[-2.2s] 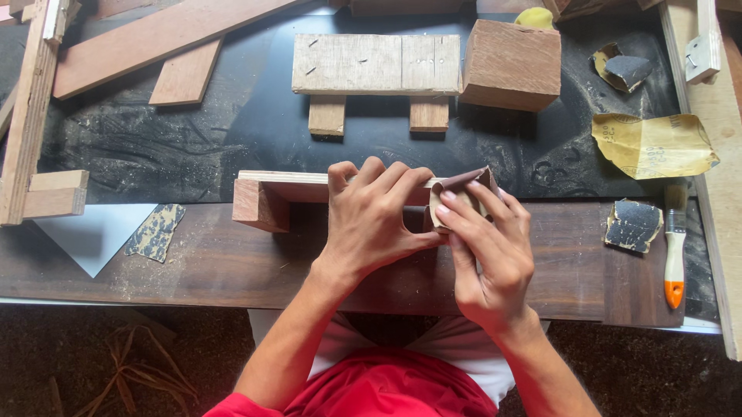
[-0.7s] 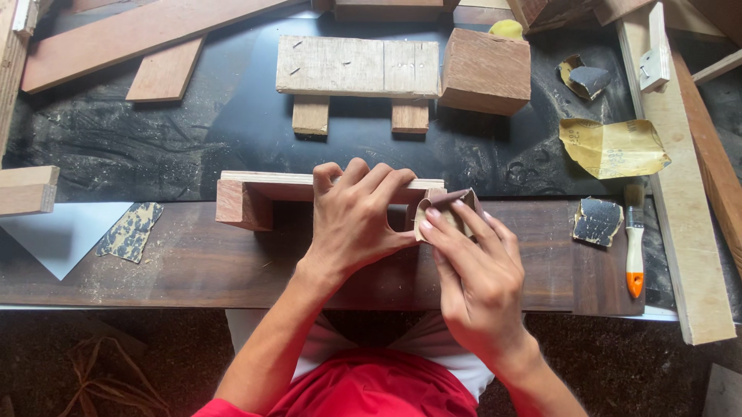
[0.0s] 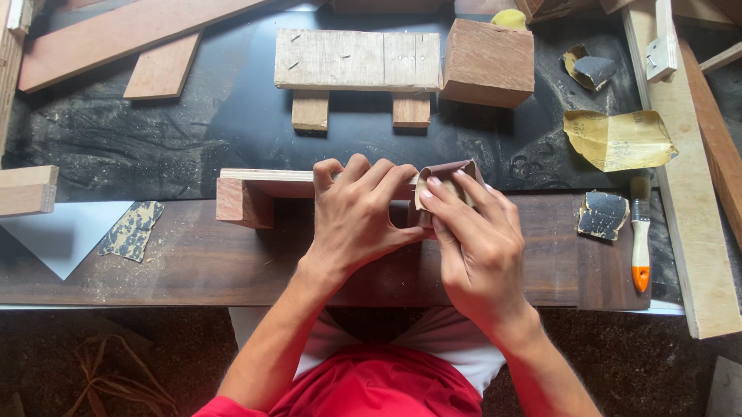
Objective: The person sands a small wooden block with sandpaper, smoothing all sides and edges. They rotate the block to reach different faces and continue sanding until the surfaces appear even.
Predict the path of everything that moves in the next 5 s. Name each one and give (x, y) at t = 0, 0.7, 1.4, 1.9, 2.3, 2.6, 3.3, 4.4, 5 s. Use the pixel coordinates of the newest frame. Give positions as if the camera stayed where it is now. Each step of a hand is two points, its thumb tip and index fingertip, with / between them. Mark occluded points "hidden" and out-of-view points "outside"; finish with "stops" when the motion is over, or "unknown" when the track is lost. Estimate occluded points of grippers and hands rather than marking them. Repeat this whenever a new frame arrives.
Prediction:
folded brown sandpaper: (448, 185) (449, 192) (448, 212) (448, 204) (447, 206) (443, 180) (446, 193) (449, 202) (449, 210)
right hand: (440, 221)/(428, 198) (439, 228)/(428, 203) (439, 243)/(428, 220) (442, 233)/(429, 211) (441, 238)/(430, 215) (438, 214)/(425, 191) (438, 230)/(428, 207) (442, 237)/(431, 213) (442, 242)/(430, 219)

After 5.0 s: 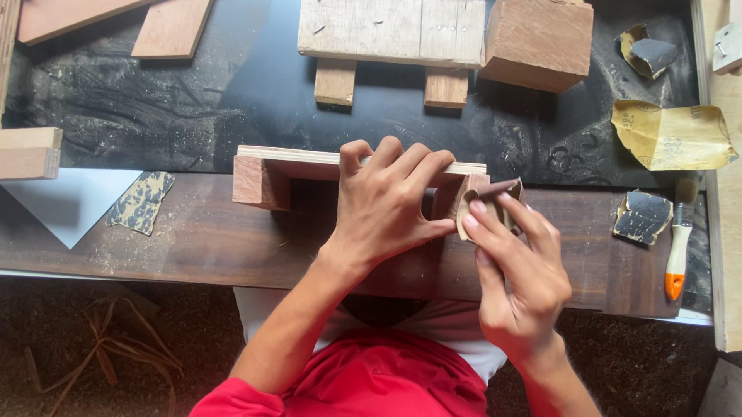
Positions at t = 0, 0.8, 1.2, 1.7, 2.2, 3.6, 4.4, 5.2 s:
plywood piece with two reddish end blocks: (345, 171) (347, 178) (348, 177) (349, 175) (349, 175) (366, 206) (363, 201) (361, 202)
folded brown sandpaper: (490, 205) (490, 177) (489, 209) (492, 195) (491, 201) (505, 205) (474, 169) (469, 166)
left hand: (460, 220)/(446, 161) (469, 222)/(446, 161) (459, 222)/(446, 163) (471, 220)/(446, 162) (464, 221)/(447, 160) (459, 262)/(452, 145) (450, 248)/(447, 141) (449, 250)/(445, 143)
right hand: (479, 239)/(469, 214) (482, 212)/(473, 187) (477, 243)/(469, 219) (480, 225)/(471, 203) (481, 232)/(472, 209) (521, 235)/(506, 212) (448, 209)/(452, 171) (447, 204)/(450, 169)

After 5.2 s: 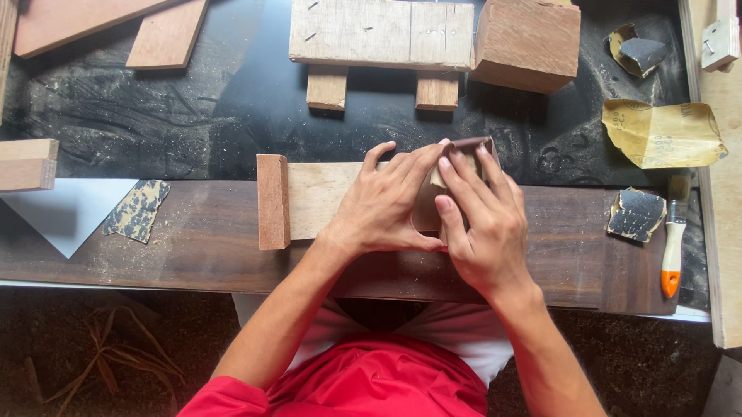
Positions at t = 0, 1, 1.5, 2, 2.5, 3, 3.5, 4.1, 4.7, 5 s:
plywood piece with two reddish end blocks: (357, 199) (356, 199) (358, 201) (358, 197) (358, 198) (356, 199) (352, 200) (347, 200) (355, 172) (354, 173)
folded brown sandpaper: (465, 162) (467, 230) (470, 155) (470, 223) (468, 225) (466, 158) (463, 239) (502, 227) (480, 182) (487, 137)
left hand: (446, 247)/(441, 139) (444, 251)/(440, 138) (448, 248)/(441, 140) (447, 249)/(443, 137) (447, 251)/(440, 139) (446, 247)/(441, 137) (437, 252)/(439, 138) (433, 242)/(439, 159) (431, 187)/(448, 138) (441, 188)/(444, 135)
right hand: (443, 201)/(445, 166) (444, 265)/(450, 227) (443, 196)/(451, 156) (444, 257)/(451, 217) (439, 264)/(448, 224) (437, 199)/(444, 162) (463, 264)/(452, 238) (495, 245)/(497, 223) (466, 209)/(467, 178) (460, 184)/(464, 142)

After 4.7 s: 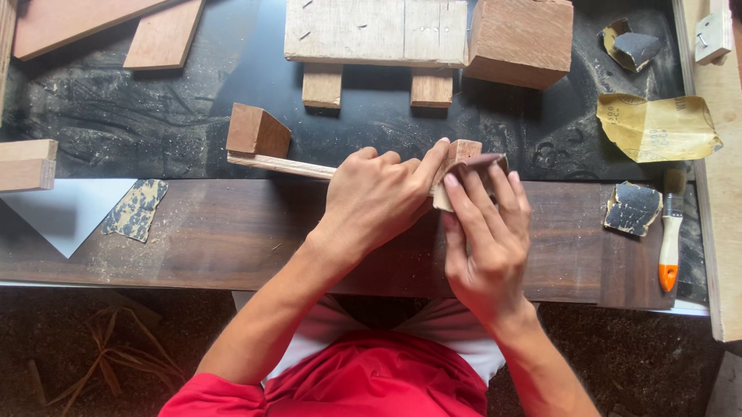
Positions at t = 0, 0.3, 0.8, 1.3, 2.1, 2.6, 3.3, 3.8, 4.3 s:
folded brown sandpaper: (471, 178) (477, 134) (477, 129) (476, 136) (479, 158) (482, 135) (483, 135) (482, 138) (485, 175)
left hand: (423, 184)/(439, 136) (433, 186)/(436, 133) (432, 180)/(435, 131) (423, 180)/(435, 134) (417, 180)/(434, 136) (419, 181)/(433, 134) (417, 180)/(434, 131) (414, 178)/(432, 134) (405, 180)/(434, 119)
right hand: (458, 205)/(457, 175) (451, 180)/(454, 139) (439, 180)/(453, 131) (439, 185)/(455, 136) (435, 209)/(452, 158) (433, 185)/(452, 134) (433, 186)/(454, 135) (436, 190)/(456, 140) (440, 221)/(461, 169)

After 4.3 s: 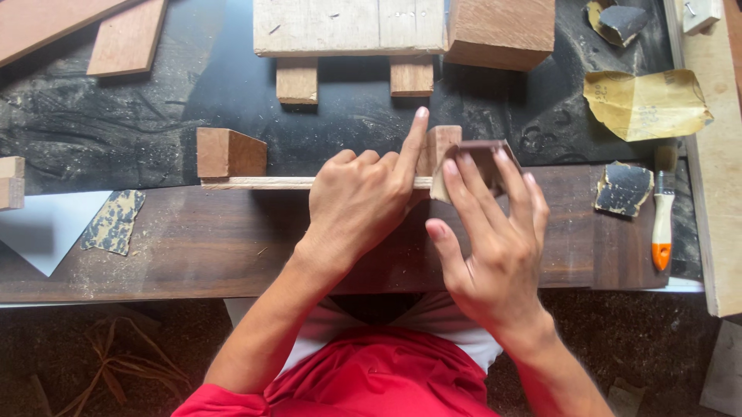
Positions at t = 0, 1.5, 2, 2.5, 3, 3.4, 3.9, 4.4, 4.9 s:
folded brown sandpaper: (474, 167) (468, 129) (472, 159) (465, 128) (462, 132) (458, 134) (466, 159) (462, 158) (459, 121)
left hand: (394, 175)/(419, 110) (404, 185)/(393, 185) (408, 185)/(392, 185) (416, 191)/(407, 160) (347, 190)/(300, 180) (346, 187)/(301, 181) (338, 180)/(301, 179) (338, 179)/(304, 177) (344, 179)/(305, 175)
right hand: (431, 218)/(449, 162) (418, 186)/(440, 128) (423, 207)/(441, 150) (418, 182)/(437, 126) (421, 184)/(438, 133) (420, 184)/(434, 134) (426, 202)/(439, 153) (424, 207)/(439, 159) (422, 173)/(440, 124)

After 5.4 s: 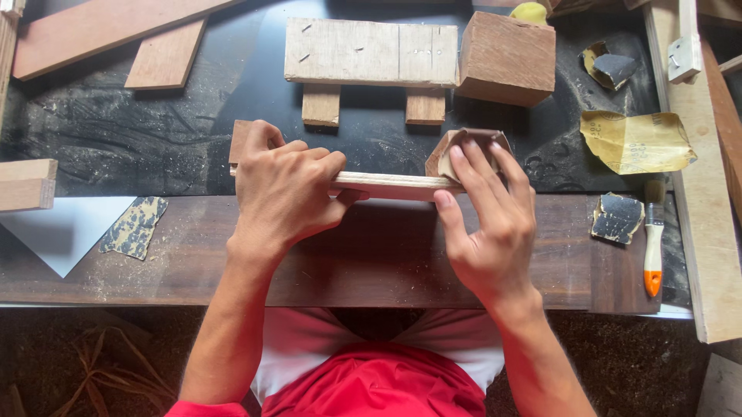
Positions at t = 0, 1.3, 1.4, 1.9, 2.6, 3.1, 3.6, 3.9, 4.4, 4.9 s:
folded brown sandpaper: (475, 154) (479, 143) (483, 146) (482, 157) (478, 151) (485, 170) (484, 168) (480, 131) (486, 163) (485, 184)
left hand: (357, 191)/(326, 188) (353, 191)/(327, 188) (354, 192)/(328, 188) (338, 184)/(326, 186) (348, 186)/(327, 185) (333, 181)/(328, 186) (327, 181)/(326, 187) (330, 179)/(327, 186) (337, 182)/(327, 188) (330, 179)/(325, 189)
right hand: (442, 195)/(455, 154) (441, 188)/(458, 144) (438, 188)/(457, 144) (436, 198)/(455, 153) (438, 189)/(454, 144) (445, 211)/(461, 166) (438, 208)/(456, 162) (437, 175)/(458, 129) (441, 206)/(462, 158) (460, 220)/(463, 183)

